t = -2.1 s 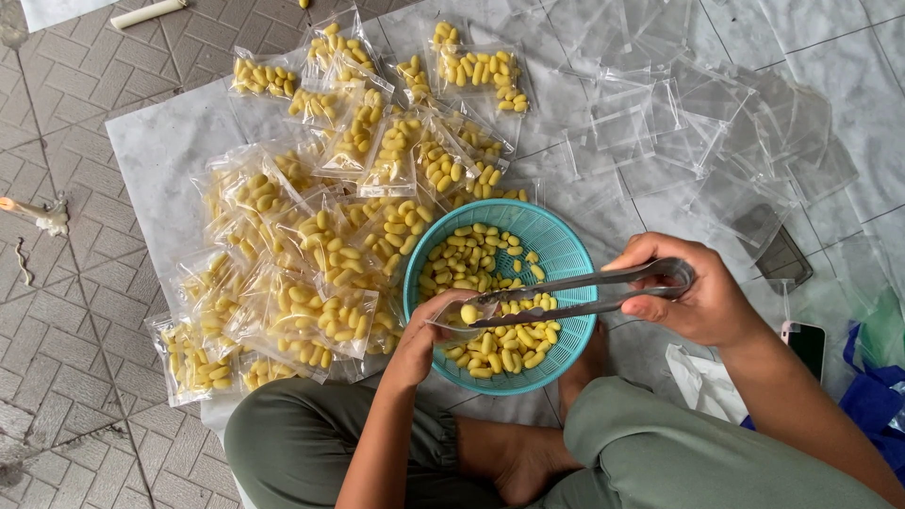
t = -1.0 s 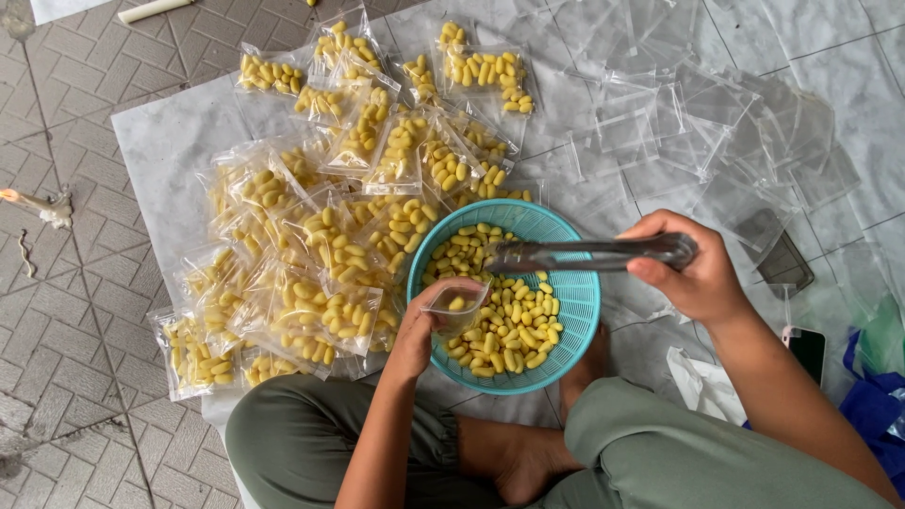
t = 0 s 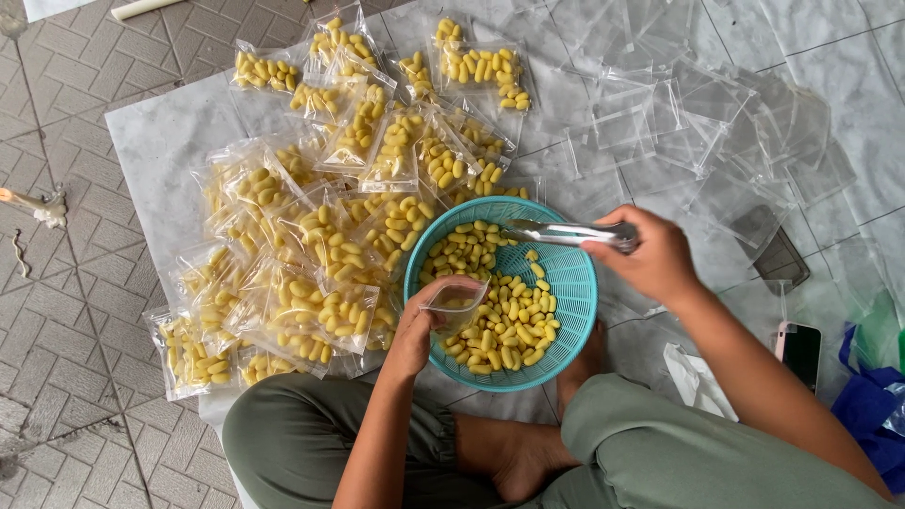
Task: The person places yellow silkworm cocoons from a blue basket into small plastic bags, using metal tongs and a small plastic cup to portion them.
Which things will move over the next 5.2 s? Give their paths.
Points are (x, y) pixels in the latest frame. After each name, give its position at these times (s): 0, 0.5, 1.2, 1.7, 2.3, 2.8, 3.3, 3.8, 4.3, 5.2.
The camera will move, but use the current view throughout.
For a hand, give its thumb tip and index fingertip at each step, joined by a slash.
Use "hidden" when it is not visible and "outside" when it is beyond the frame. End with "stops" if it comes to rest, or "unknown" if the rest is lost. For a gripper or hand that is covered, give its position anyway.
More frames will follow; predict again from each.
metal tongs: (571, 233) (577, 252) (551, 269) (587, 257) (587, 252) (577, 248) (599, 257) (553, 261) (559, 255) (580, 266)
left hand: (443, 324)/(479, 281) (442, 326)/(481, 282) (442, 312)/(483, 281) (431, 301)/(480, 285) (443, 322)/(483, 280) (441, 312)/(482, 279) (430, 303)/(481, 285) (445, 325)/(482, 280) (445, 324)/(482, 283) (434, 307)/(472, 284)
right hand: (588, 248)/(602, 230) (600, 260)/(603, 236) (569, 282)/(576, 261) (623, 270)/(621, 243) (602, 267)/(606, 238) (602, 269)/(606, 231) (630, 282)/(629, 237) (571, 275)/(575, 250) (575, 270)/(580, 243) (620, 280)/(615, 246)

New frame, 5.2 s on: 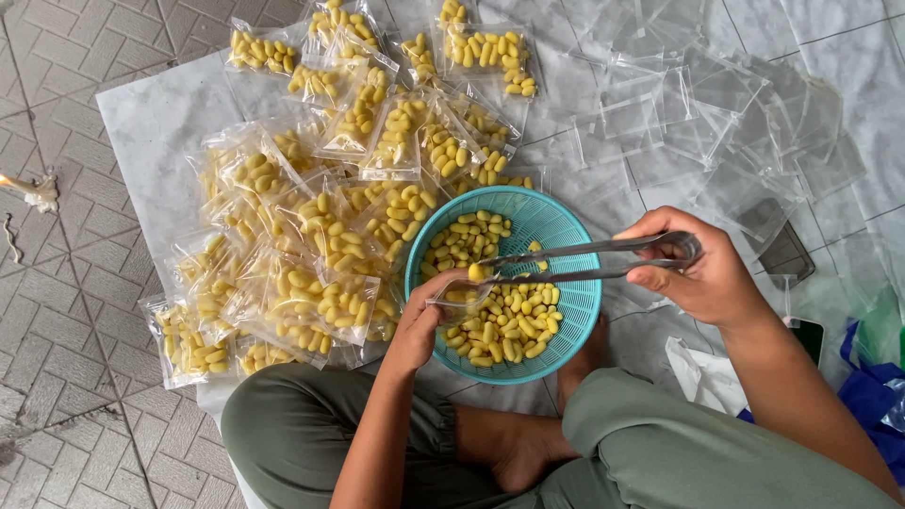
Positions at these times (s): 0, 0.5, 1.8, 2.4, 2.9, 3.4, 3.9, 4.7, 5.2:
metal tongs: (588, 260) (564, 266) (565, 266) (610, 246) (551, 280) (612, 259) (572, 255) (600, 238) (576, 309)
small clear plastic bag: (458, 298) (460, 295) (462, 297) (461, 294) (463, 296) (464, 296) (467, 295) (466, 296) (490, 312)
left hand: (438, 301)/(476, 277) (436, 300)/(487, 280) (450, 317)/(487, 275) (437, 299)/(486, 279) (438, 300)/(489, 282) (440, 302)/(488, 284) (453, 320)/(485, 274) (460, 311)/(480, 281) (507, 324)/(514, 290)
right hand: (629, 276)/(625, 241) (576, 283)/(581, 259) (583, 281)/(585, 252) (652, 265)/(648, 229) (572, 291)/(577, 270) (653, 281)/(653, 241) (585, 275)/(588, 243) (639, 259)/(644, 224) (600, 336)/(603, 298)

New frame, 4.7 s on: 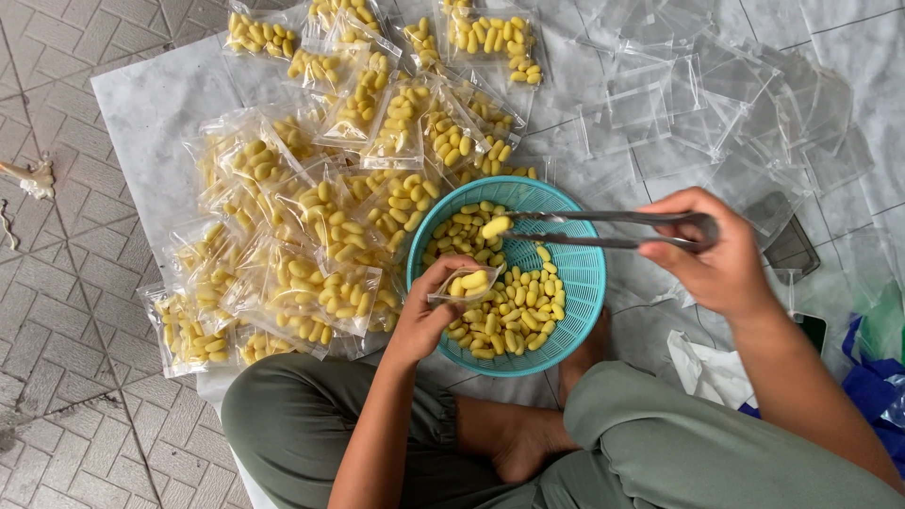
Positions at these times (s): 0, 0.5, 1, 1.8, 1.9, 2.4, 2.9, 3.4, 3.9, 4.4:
metal tongs: (605, 229) (583, 301) (624, 211) (547, 295) stops
small clear plastic bag: (467, 287) (492, 304) (484, 294) (506, 308) (505, 308) (501, 317) (483, 332) (424, 273) (370, 252) (313, 184)
left hand: (461, 302)/(481, 272) (508, 315)/(515, 281) (500, 304)/(498, 250) (515, 292)/(516, 287) (515, 293)/(512, 284) (514, 301)/(508, 300) (474, 311)/(474, 314) (364, 252)/(369, 245) (393, 237)/(374, 275) (339, 186)/(239, 128)
right hand: (643, 251)/(649, 214) (603, 328)/(607, 290) (655, 228)/(661, 205) (528, 290)/(524, 286) (530, 290)/(527, 290) (525, 300)/(526, 308) (497, 313)/(496, 309) (456, 305)/(467, 315) (448, 290)/(446, 289) (568, 184)/(578, 137)

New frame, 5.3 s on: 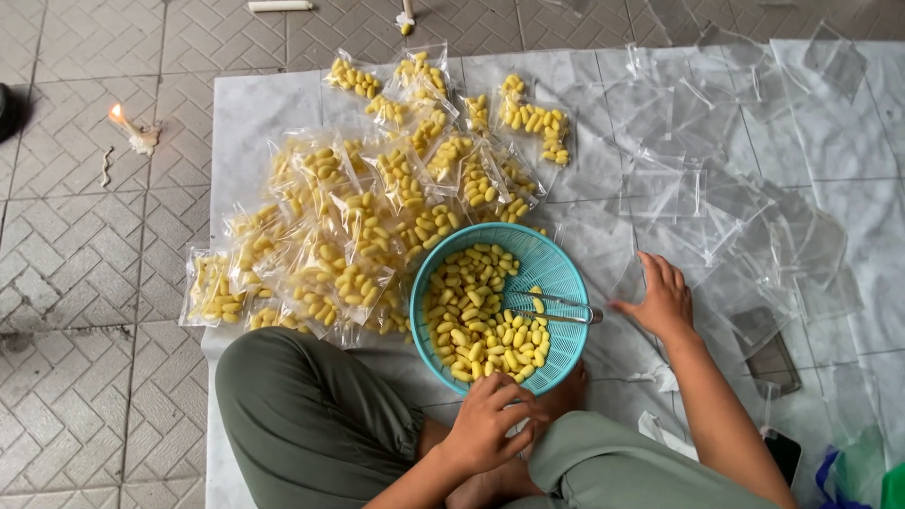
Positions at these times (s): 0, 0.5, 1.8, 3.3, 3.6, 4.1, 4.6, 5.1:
small clear plastic bag: hidden (638, 275) (517, 373) (467, 332) (469, 329) (469, 327) (469, 332) (470, 335)
left hand: (538, 417)/(545, 416) (489, 376)/(498, 373) (524, 380)/(509, 345) (482, 345)/(454, 297) stops
right hand: (608, 303)/(642, 252) (649, 283)/(650, 280) (533, 439)/(505, 370) (564, 329)/(576, 295) (558, 323)/(571, 300) (566, 336)/(576, 314) (556, 326)/(577, 310) (555, 325)/(577, 314)

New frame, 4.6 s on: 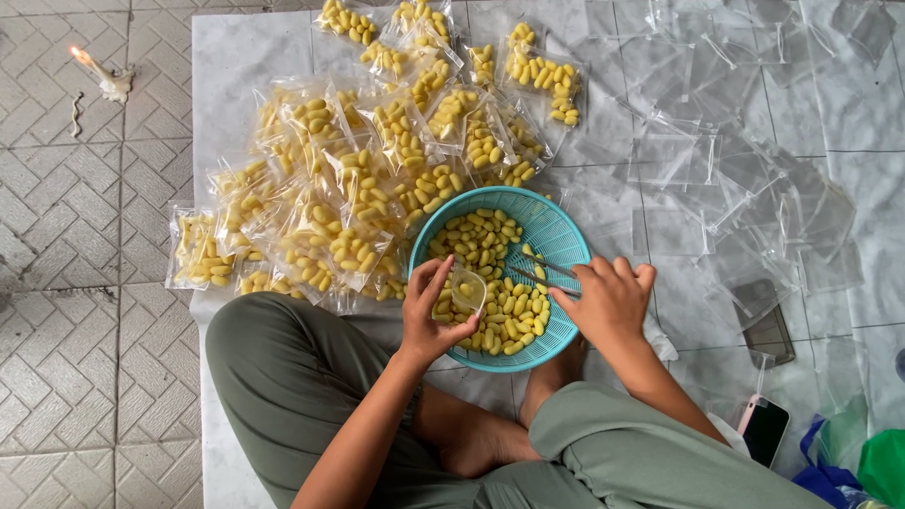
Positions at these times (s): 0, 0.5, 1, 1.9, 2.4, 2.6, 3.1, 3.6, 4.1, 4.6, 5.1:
metal tongs: (546, 273) (547, 272) (553, 284) (552, 291) (531, 306) (533, 309) (542, 294) (546, 285) (550, 314) (563, 291) (551, 279)
small clear plastic bag: (464, 291) (465, 294) (464, 295) (463, 297) (465, 296) (466, 297) (463, 298) (464, 300) (465, 301) (474, 314) (465, 298)
left hand: (479, 309)/(447, 255) (479, 311)/(450, 255) (479, 314)/(450, 259) (481, 314)/(449, 259) (481, 315)/(449, 259) (481, 314)/(449, 259) (477, 314)/(449, 258) (475, 319)/(455, 264) (474, 321)/(454, 264) (483, 329)/(471, 289) (476, 318)/(449, 262)
right hand: (554, 288)/(576, 272) (553, 287)/(576, 277) (554, 304)/(572, 288) (557, 317)/(578, 289) (539, 329)/(554, 298) (544, 329)/(557, 299) (553, 310)/(569, 286) (557, 304)/(573, 286) (569, 329)/(577, 308) (572, 303)/(588, 283) (566, 295)/(575, 274)

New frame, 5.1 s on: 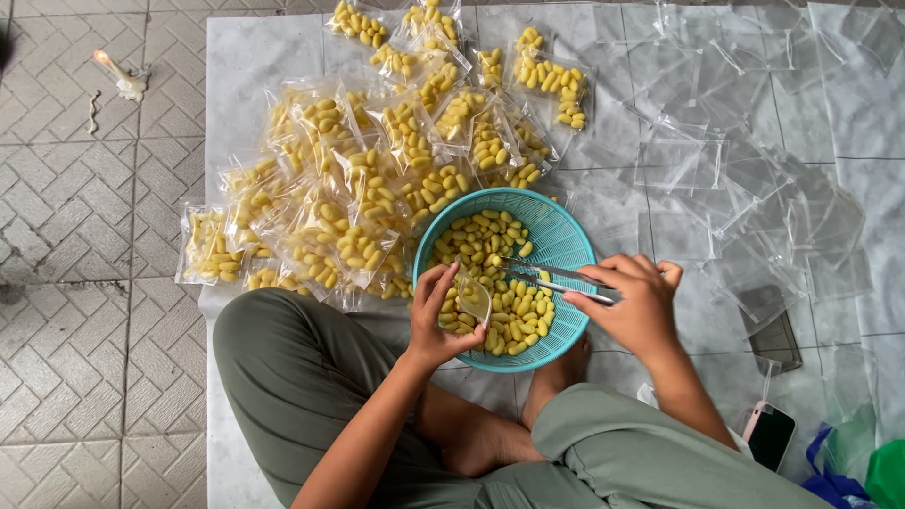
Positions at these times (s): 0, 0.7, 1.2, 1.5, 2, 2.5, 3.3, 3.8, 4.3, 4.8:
metal tongs: (557, 280) (547, 283) (572, 295) (569, 293) (553, 284) (564, 280) (599, 277) (571, 279) (574, 276) (591, 254)
small clear plastic bag: (471, 298) (472, 298) (472, 299) (472, 300) (423, 294) (437, 298) (474, 312) stops
left hand: (481, 318)/(455, 262) (485, 316)/(457, 262) (484, 317)/(458, 265) (484, 318)/(458, 265) (389, 284)/(424, 248) (389, 276)/(449, 247) (444, 300)/(501, 285) stops
right hand: (572, 296)/(581, 275) (557, 298)/(569, 279) (585, 314)/(595, 294) (580, 314)/(589, 289) (567, 304)/(577, 276) (579, 294)/(591, 275) (607, 302)/(623, 275) (578, 293)/(602, 285) (586, 293)/(612, 290) (595, 275)/(623, 263)

